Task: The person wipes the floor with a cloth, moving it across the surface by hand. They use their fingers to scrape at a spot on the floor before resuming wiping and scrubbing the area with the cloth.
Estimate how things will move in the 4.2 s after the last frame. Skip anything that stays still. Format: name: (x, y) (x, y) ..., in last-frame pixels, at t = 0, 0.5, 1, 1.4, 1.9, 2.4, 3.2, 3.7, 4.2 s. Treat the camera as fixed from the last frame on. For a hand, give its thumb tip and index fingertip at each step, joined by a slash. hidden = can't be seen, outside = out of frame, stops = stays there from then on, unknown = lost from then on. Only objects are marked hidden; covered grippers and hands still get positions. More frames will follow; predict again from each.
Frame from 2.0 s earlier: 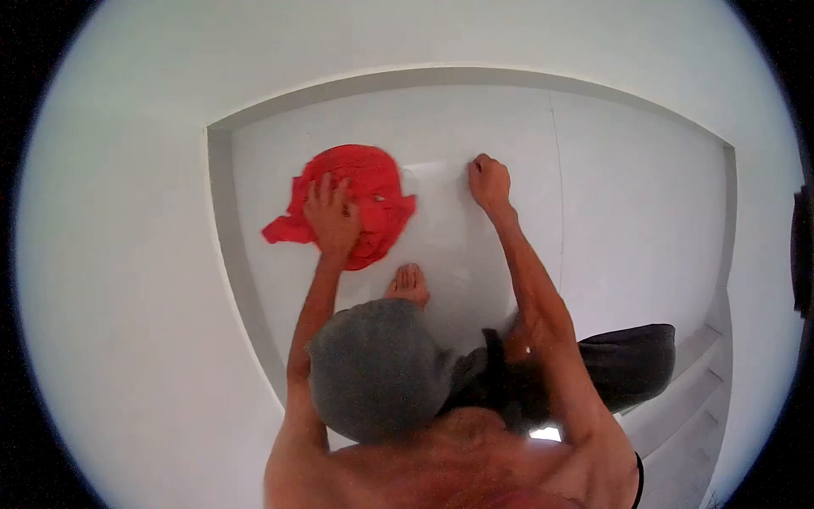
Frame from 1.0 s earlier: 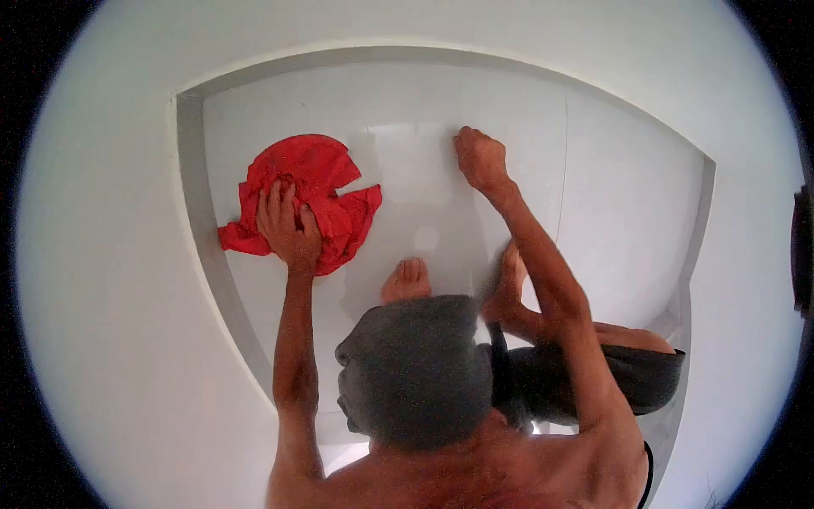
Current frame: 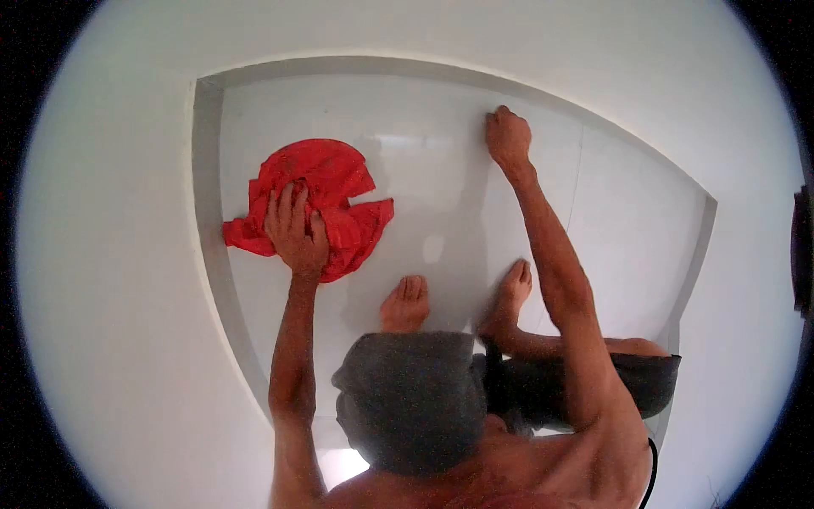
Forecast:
right hand: (490, 115)/(496, 122) (492, 115)/(498, 121) (490, 116)/(497, 123) (486, 116)/(494, 122) (493, 115)/(499, 123) (494, 114)/(502, 122) (499, 115)/(504, 124) (441, 113)/(448, 115) (352, 96)/(364, 98)

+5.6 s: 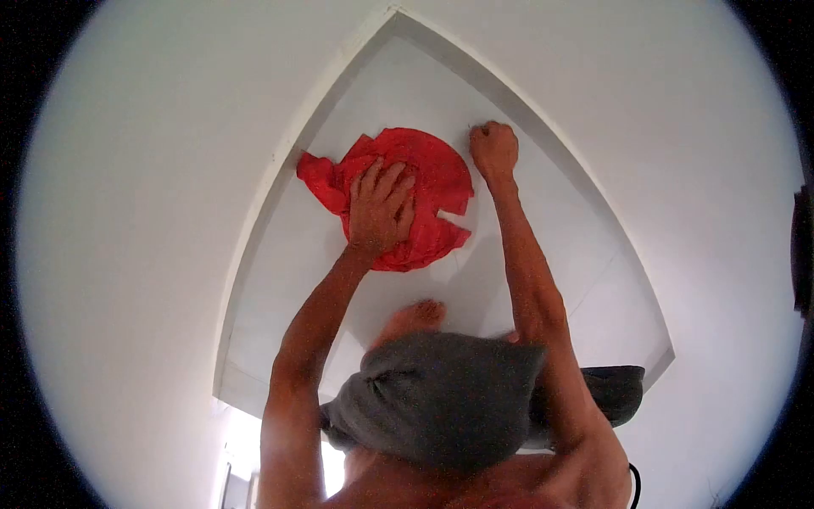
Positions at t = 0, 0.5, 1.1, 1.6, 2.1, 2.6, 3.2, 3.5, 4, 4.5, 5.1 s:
red cloth: hidden (403, 196) (403, 195) (408, 201) (406, 198) (410, 205) (407, 205) (406, 203) (408, 207) (410, 205) (411, 168)
right hand: (470, 127)/(479, 133) (469, 127)/(475, 132) (474, 133)/(480, 138) (479, 146)/(486, 151) (481, 141)/(489, 151) (484, 141)/(492, 153) (480, 140)/(487, 148) (487, 137)/(490, 154) (481, 140)/(490, 153) (490, 151)/(496, 160) (460, 158)/(468, 158)

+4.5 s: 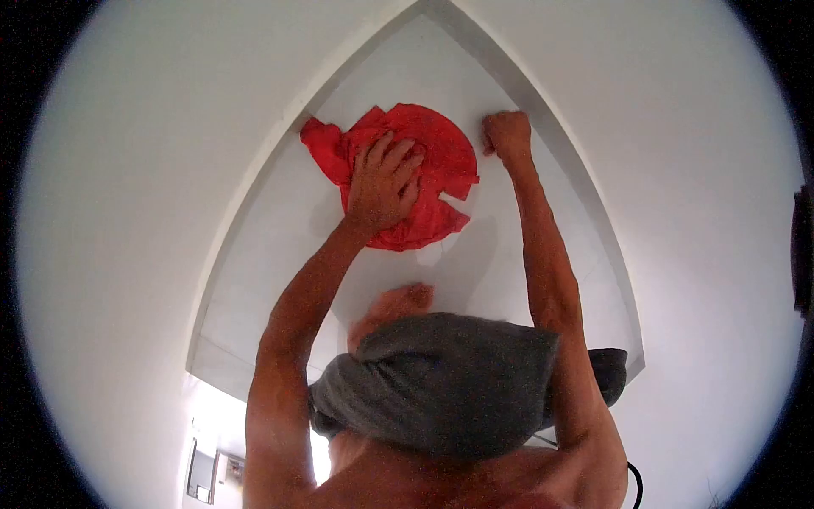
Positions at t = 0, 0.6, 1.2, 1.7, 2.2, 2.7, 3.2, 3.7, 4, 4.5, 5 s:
red cloth: (399, 173) (403, 137) (404, 137) (395, 166) (405, 145) (416, 188) (446, 219) (478, 239) (506, 249) (460, 233) (447, 226)
left hand: (413, 178)/(419, 153) (444, 143)/(452, 116) (440, 106)/(434, 101) (441, 138)/(439, 131) (436, 107)/(435, 99) (439, 159)/(434, 154) (470, 207)/(460, 206) (506, 260)/(500, 254) (511, 269)/(506, 261) (477, 232)/(470, 224) (453, 236)/(467, 217)
right hand: (484, 129)/(489, 139) (453, 132)/(461, 134) (454, 110)/(459, 109) (456, 139)/(456, 138) (454, 105)/(458, 107) (451, 161)/(456, 155) (470, 208)/(476, 204) (499, 246)/(502, 248) (510, 267)/(510, 267) (456, 254)/(477, 240) (450, 244)/(470, 230)

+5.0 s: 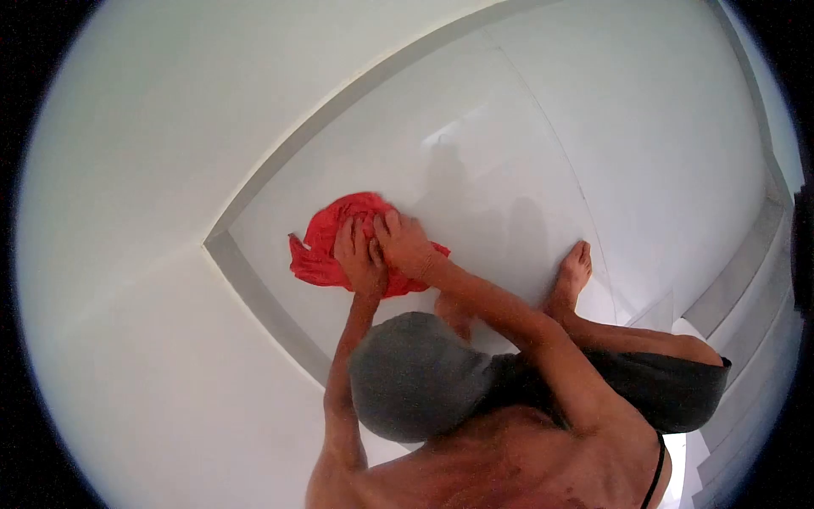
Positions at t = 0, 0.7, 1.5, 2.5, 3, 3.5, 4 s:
red cloth: (356, 243) (475, 116) (343, 179) (522, 78) (591, 116) (651, 195) (554, 125)
left hand: (373, 239)/(359, 220) (501, 125)/(507, 103) (357, 163)/(332, 155) (521, 67)/(511, 45) (605, 125)/(600, 101) (660, 214)/(665, 197) (545, 132)/(539, 116)
right hand: (386, 242)/(381, 217) (502, 137)/(508, 121) (376, 188)/(358, 160) (525, 110)/(539, 80) (594, 164)/(604, 141) (643, 227)/(653, 219) (554, 167)/(559, 147)

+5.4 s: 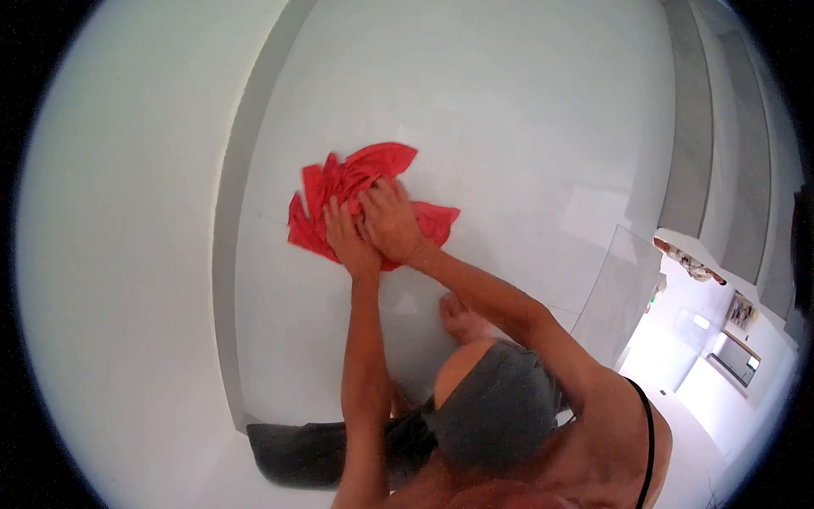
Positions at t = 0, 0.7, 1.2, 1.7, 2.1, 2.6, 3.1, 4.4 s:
red cloth: (362, 205) (409, 190) (293, 260) (387, 157) (397, 161) (298, 179) (309, 139) (337, 142)
left hand: (366, 214)/(350, 197) (426, 196)/(414, 171) (301, 273)/(273, 279) (386, 165)/(365, 149) (382, 167)/(366, 151) (289, 203)/(273, 200) (290, 144)/(276, 149) (325, 162)/(307, 162)
right hand: (371, 213)/(367, 193) (430, 192)/(432, 164) (298, 274)/(283, 256) (399, 169)/(393, 145) (420, 206)/(424, 184) (341, 218)/(323, 182) (323, 160)/(304, 141) (359, 170)/(348, 153)

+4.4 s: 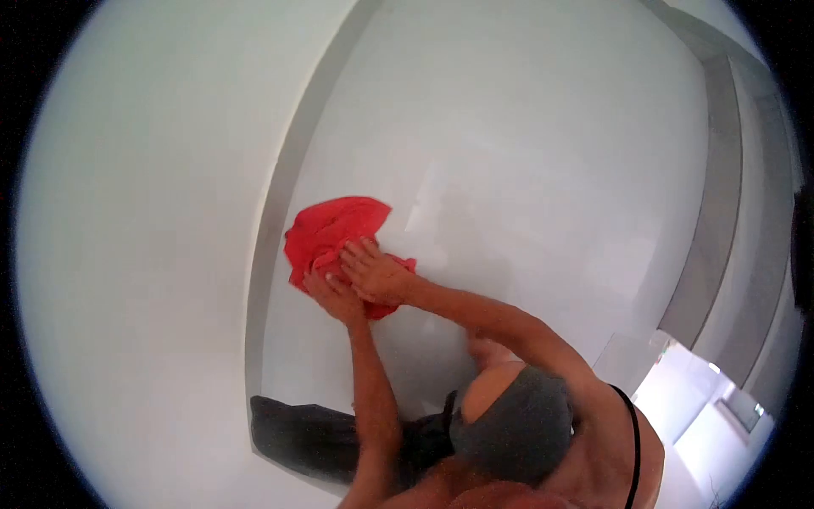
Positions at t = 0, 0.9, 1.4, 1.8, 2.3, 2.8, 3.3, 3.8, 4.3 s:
red cloth: (341, 249) (578, 254) (468, 184) (353, 253) (353, 237) (358, 232) (365, 233) (387, 269) (382, 259)
left hand: (329, 268)/(315, 262) (580, 265)/(583, 237) (449, 191)/(439, 169) (341, 271)/(324, 262) (346, 251)/(323, 241) (353, 244)/(337, 228) (356, 234)/(337, 220) (387, 274)/(367, 261) (380, 270)/(360, 257)
right hand: (359, 282)/(350, 263) (562, 290)/(576, 272) (461, 220)/(467, 194) (369, 286)/(357, 266) (376, 262)/(360, 245) (364, 212)/(363, 204) (350, 194)/(350, 185) (372, 222)/(372, 214) (365, 221)/(364, 212)

